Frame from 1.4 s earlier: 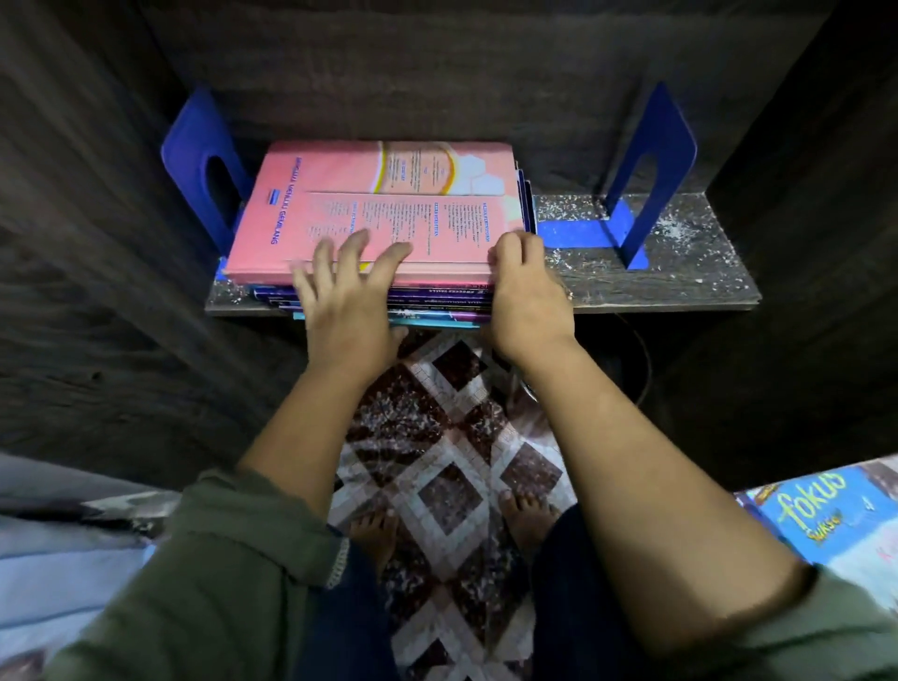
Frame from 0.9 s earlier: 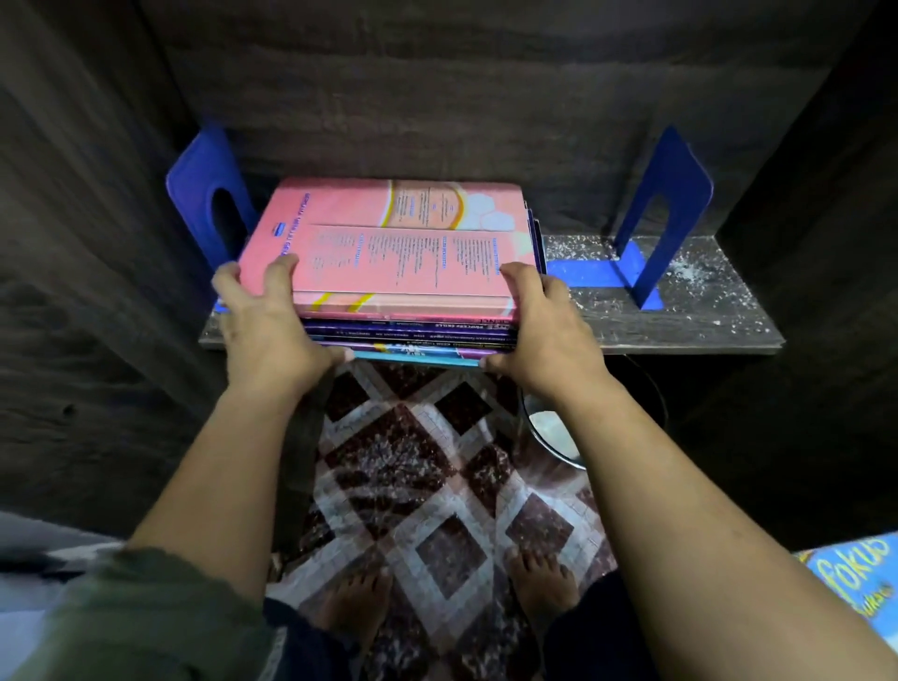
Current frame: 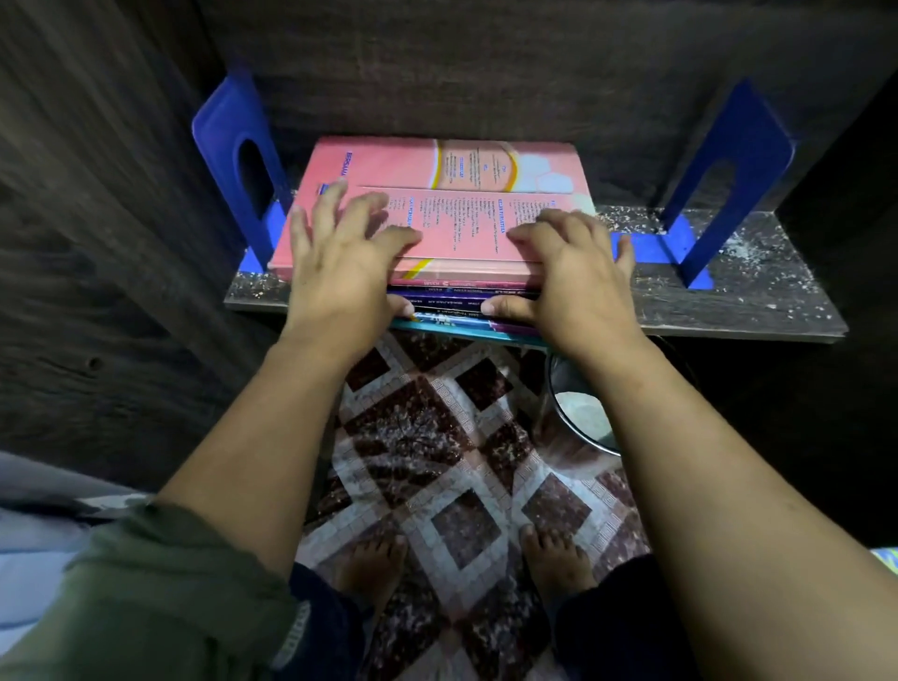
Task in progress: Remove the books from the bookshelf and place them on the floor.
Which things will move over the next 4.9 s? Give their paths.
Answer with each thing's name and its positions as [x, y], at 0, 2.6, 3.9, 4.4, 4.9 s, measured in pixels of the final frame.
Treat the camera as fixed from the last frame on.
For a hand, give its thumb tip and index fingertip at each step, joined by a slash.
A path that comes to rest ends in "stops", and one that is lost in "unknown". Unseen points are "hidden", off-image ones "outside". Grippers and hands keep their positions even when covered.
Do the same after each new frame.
books with pink top cover: [442, 205] outside outside outside outside
left hand: [406, 303]/[411, 225] outside outside [889, 571]/[895, 562] [873, 623]/[870, 590]
right hand: [481, 308]/[511, 228] outside outside outside outside

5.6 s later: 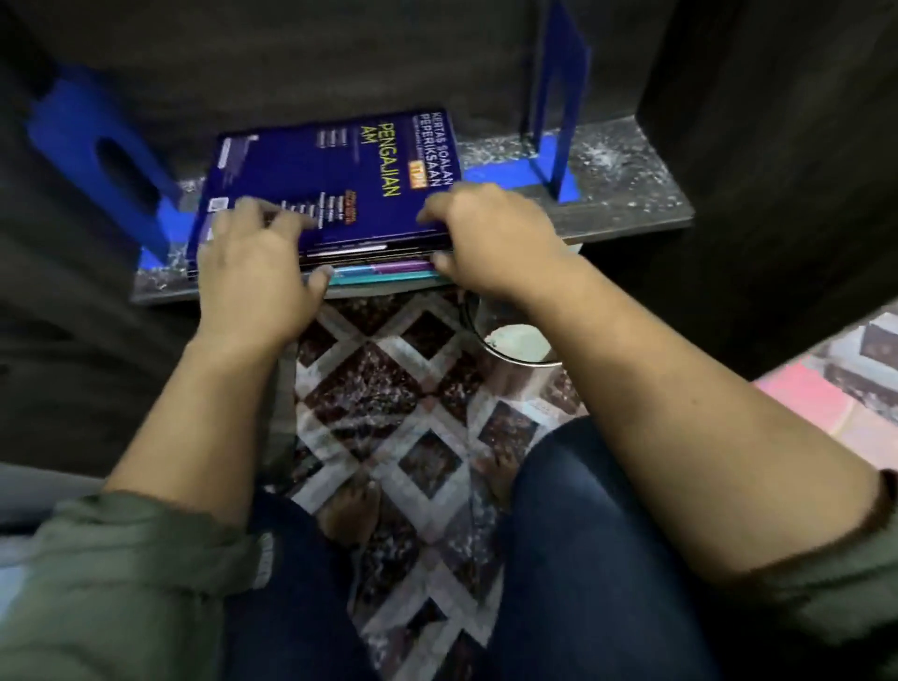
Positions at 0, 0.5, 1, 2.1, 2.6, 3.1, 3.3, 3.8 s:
books with dark purple top cover: [334, 180] [332, 189] [339, 183] [342, 170] [347, 168] [417, 176] [530, 229] [721, 446]
left hand: [324, 270]/[301, 221] [333, 268]/[304, 211] [342, 267]/[317, 200] [324, 229]/[299, 181] [272, 199]/[294, 155] [314, 161]/[342, 80] [504, 211]/[561, 141] [881, 506]/outside
right hand: [438, 250]/[421, 213] [396, 278]/[387, 198] [391, 268]/[388, 193] [388, 217]/[385, 172] [399, 211]/[382, 159] [510, 184]/[492, 106] [717, 266]/[709, 196] outside

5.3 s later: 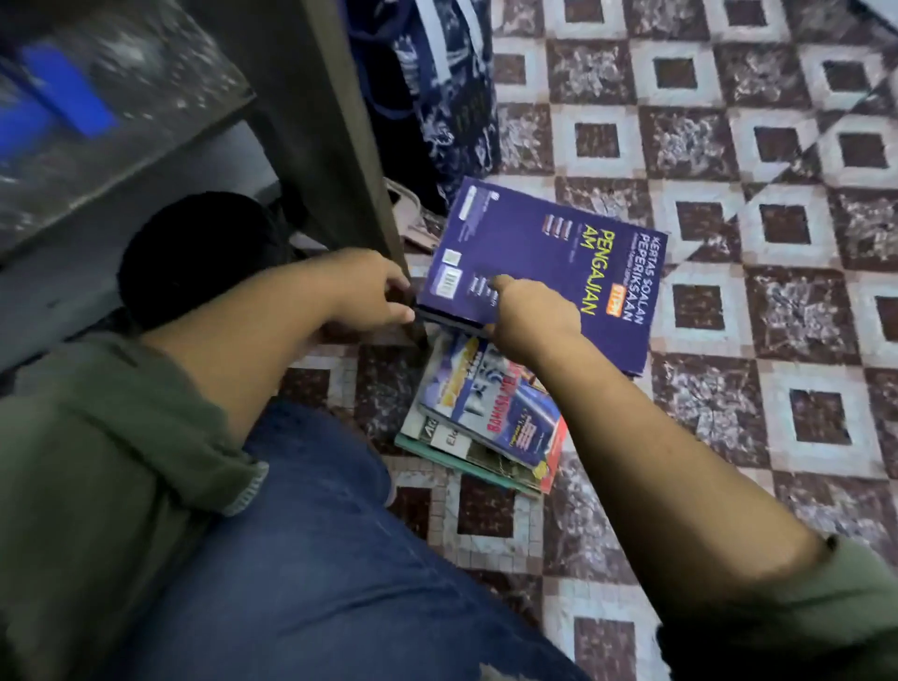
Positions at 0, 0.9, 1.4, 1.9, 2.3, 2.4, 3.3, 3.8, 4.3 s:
books with light blue top cover: hidden outside outside outside outside outside [512, 412] [497, 410] [501, 404]
left hand: [416, 312]/[407, 280] outside outside outside outside outside [459, 392]/[478, 361] [422, 416]/[444, 400] [447, 378]/[455, 351]
right hand: [501, 316]/[496, 286] outside outside outside outside outside [535, 416]/[514, 375] [494, 452]/[474, 408] [483, 459]/[470, 420]

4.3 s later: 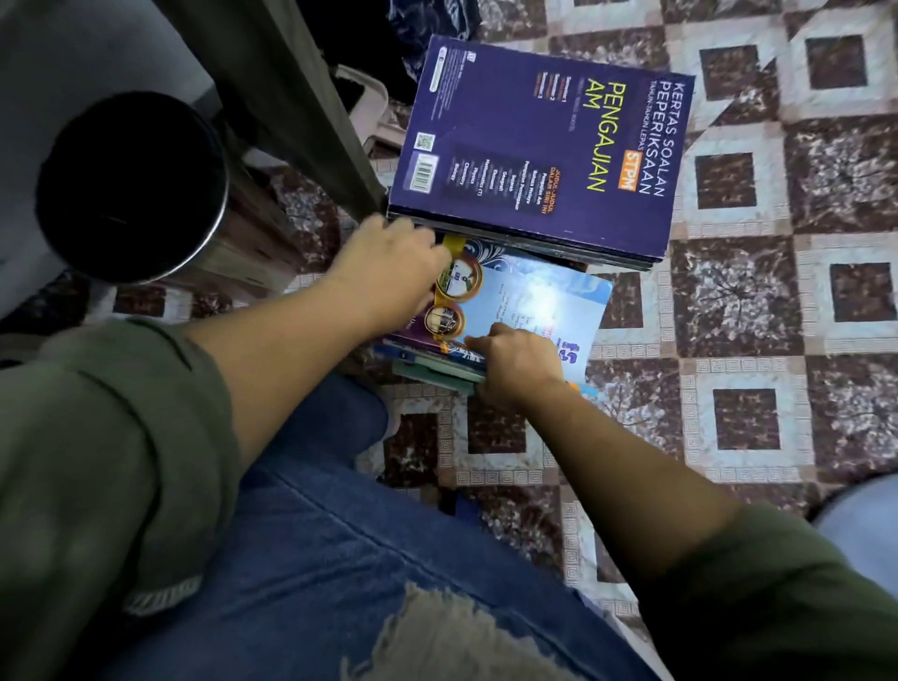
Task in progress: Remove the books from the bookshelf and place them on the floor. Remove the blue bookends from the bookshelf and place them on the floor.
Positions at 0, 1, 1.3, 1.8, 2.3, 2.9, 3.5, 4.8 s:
books with light blue top cover: [494, 309] [483, 326] [467, 359] [400, 451] hidden hidden hidden hidden
blue metal bookend: outside outside outside outside outside outside outside [75, 324]
right hand: [483, 375]/[465, 335] [469, 416]/[482, 327] [436, 347]/[454, 306] [143, 284]/[136, 238] outside outside outside [89, 328]/[92, 308]

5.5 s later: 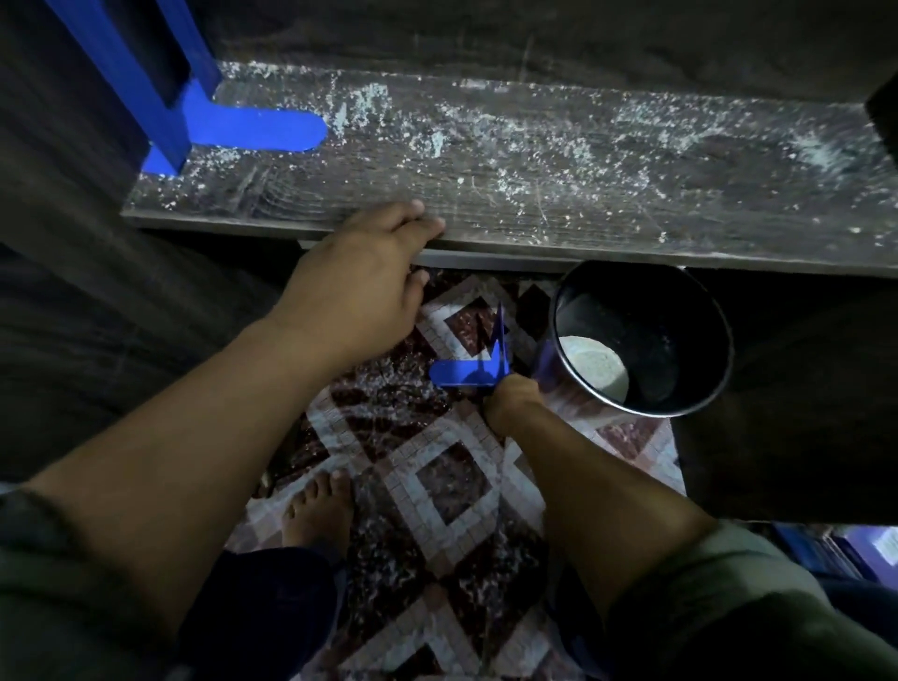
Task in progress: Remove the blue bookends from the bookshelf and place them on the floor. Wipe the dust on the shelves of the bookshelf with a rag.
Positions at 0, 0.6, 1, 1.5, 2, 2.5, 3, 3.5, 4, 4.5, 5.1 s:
blue metal bookend: [494, 354] [506, 378] stops
blue metal bookend: [152, 84] [152, 84] [139, 28] outside [367, 84] [398, 468] [439, 361] [454, 359] stops
left hand: [424, 267]/[438, 204] [308, 162]/[273, 36] outside outside [302, 9]/outside [409, 360]/[429, 325] [417, 361]/[410, 347] [495, 314]/[496, 272] unknown
right hand: [494, 398]/[503, 387] [544, 296]/[577, 181] [524, 305]/[571, 196] [537, 310]/[578, 199] [551, 318]/[576, 204] [550, 317]/[576, 203] [541, 312]/[573, 197] [612, 271]/[614, 183] unknown

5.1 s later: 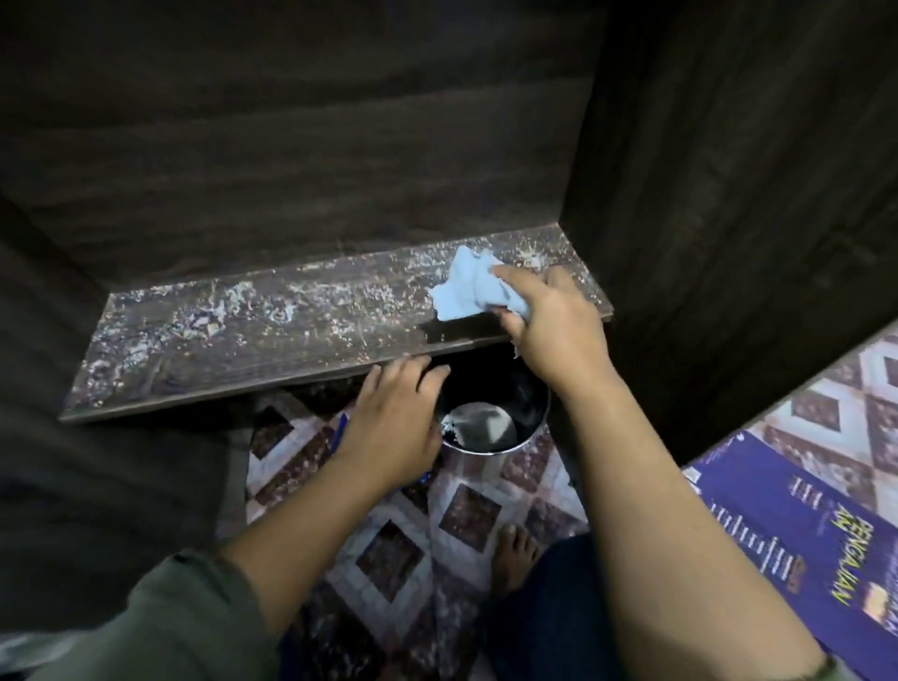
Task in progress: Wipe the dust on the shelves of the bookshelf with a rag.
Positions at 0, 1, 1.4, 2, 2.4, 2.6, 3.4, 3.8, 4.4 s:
light blue rag: [477, 286] [488, 267] [471, 287] [448, 296] [453, 283] [460, 298] [418, 331] [418, 295] [444, 262]
wood-patterned waste bin: [485, 414] [475, 422] [434, 459] [421, 465] [422, 457] [424, 450] [422, 448] [419, 448] [429, 442]
left hand: [442, 419]/[447, 356] [428, 454]/[444, 445] [385, 509]/[409, 479] [374, 489]/[396, 470] [381, 477]/[394, 458] [387, 472]/[398, 452] [380, 469]/[391, 448] [382, 470]/[394, 447] [395, 457]/[409, 439]
right hand: [494, 312]/[493, 267] [500, 289]/[492, 243] [489, 308]/[471, 277] [449, 331]/[448, 295] [467, 307]/[463, 276] [460, 332]/[458, 298] [443, 339]/[425, 329] [422, 319]/[416, 294] [456, 286]/[443, 265]

